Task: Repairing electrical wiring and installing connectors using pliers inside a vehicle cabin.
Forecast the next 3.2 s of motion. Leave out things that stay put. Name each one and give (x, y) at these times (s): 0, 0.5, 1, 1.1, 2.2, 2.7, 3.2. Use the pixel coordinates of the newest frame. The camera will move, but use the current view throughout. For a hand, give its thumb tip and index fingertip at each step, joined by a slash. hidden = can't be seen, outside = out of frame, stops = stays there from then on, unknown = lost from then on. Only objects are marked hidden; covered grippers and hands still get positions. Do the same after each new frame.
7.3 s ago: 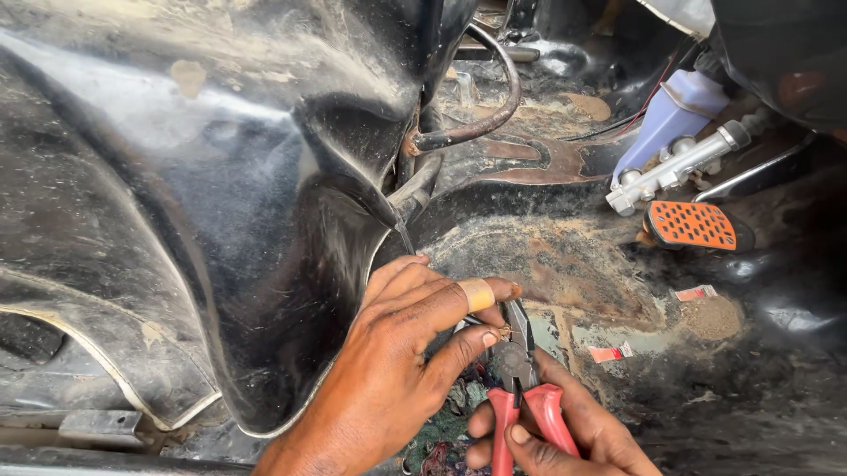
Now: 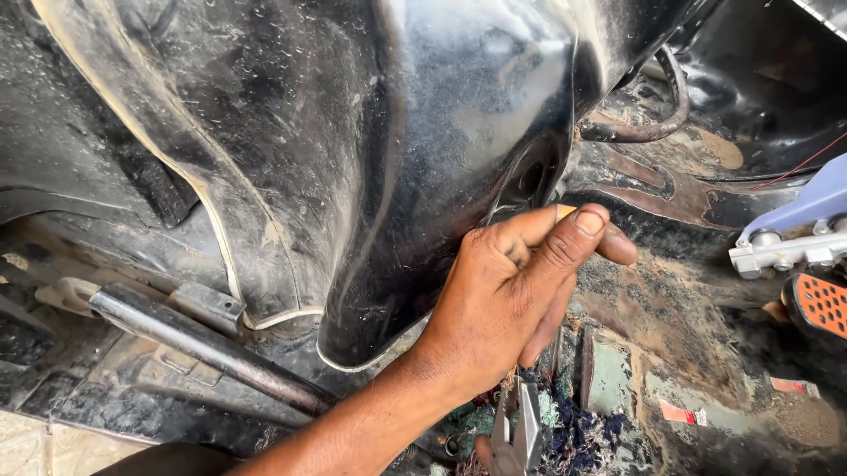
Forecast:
red-handled pliers: hidden hidden outside outside hidden hidden (563, 471)
left hand: (591, 223)/(625, 264) (594, 221)/(635, 257) (614, 235)/(650, 274) (621, 231)/(653, 275) (611, 204)/(648, 251) (653, 350)/(704, 301) (672, 344)/(698, 302)

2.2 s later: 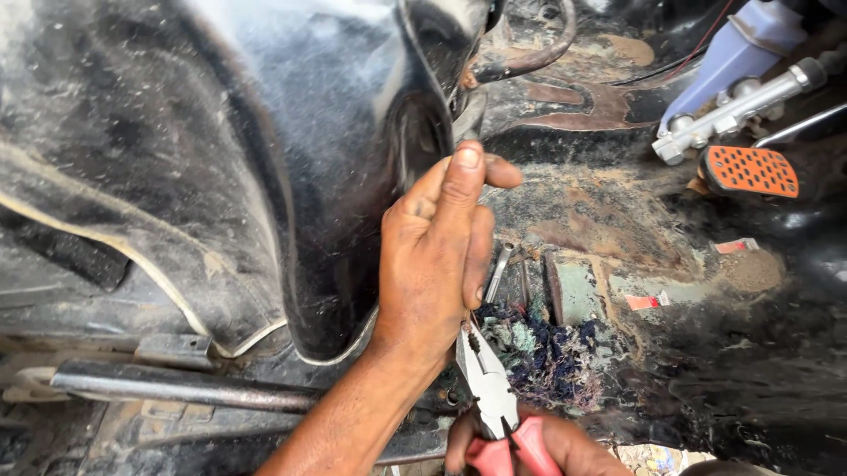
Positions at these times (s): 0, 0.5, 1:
left hand: (464, 152)/(520, 183) (540, 271)/(574, 213) (559, 260)/(575, 215)

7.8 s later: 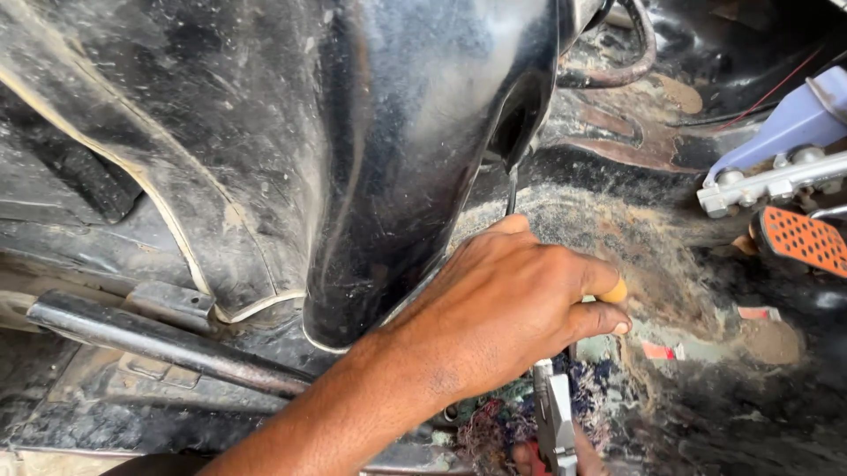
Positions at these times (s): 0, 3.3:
black cable with copper ends: (510, 212) (521, 199)
left hand: (620, 334)/(609, 318) (642, 301)/(653, 280)

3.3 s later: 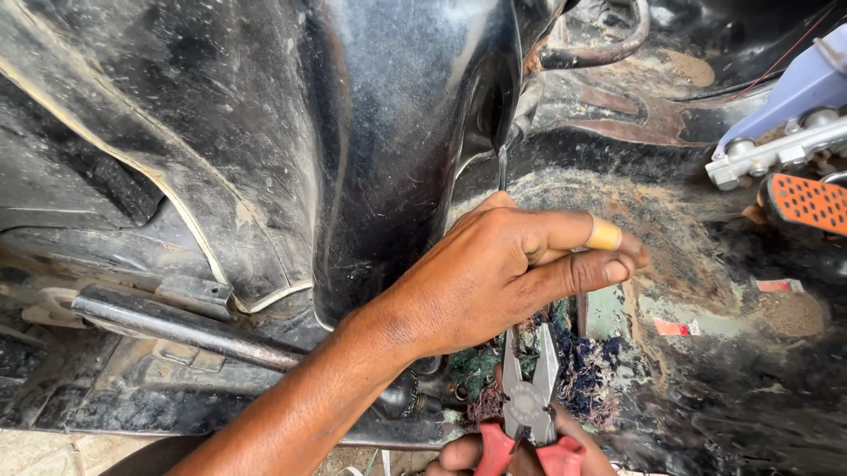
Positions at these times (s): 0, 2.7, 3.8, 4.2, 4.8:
red-handled pliers: (527, 428) (519, 441) (536, 446) (526, 427) (509, 436)
black cable with copper ends: (503, 186) (516, 203) (510, 206) (500, 204) (510, 207)
left hand: (618, 277)/(635, 258) (619, 268)/(613, 258) (625, 284)/(618, 257) (612, 272)/(601, 254) (618, 254)/(610, 247)
right hand: (543, 415)/(475, 394) (563, 467)/(486, 411) (580, 433)/(498, 391) (523, 457)/(522, 402) (529, 414)/(492, 405)

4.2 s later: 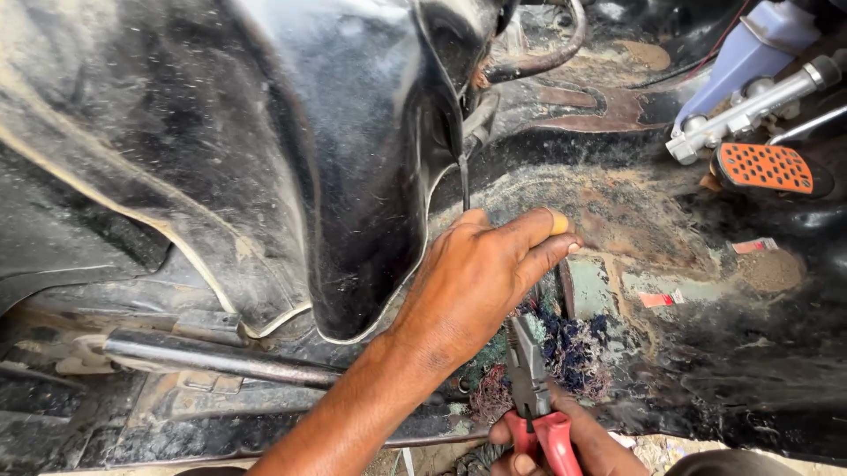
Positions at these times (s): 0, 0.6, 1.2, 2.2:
red-handled pliers: (532, 411) (518, 422) (517, 410) hidden
black cable with copper ends: (467, 206) (475, 208) (476, 207) (463, 235)
left hand: (572, 253)/(563, 239) (570, 237)/(569, 231) (572, 245)/(573, 219) (533, 257)/(561, 279)
right hand: (532, 440)/(526, 389) (533, 398)/(499, 396) (533, 392)/(486, 377) unknown

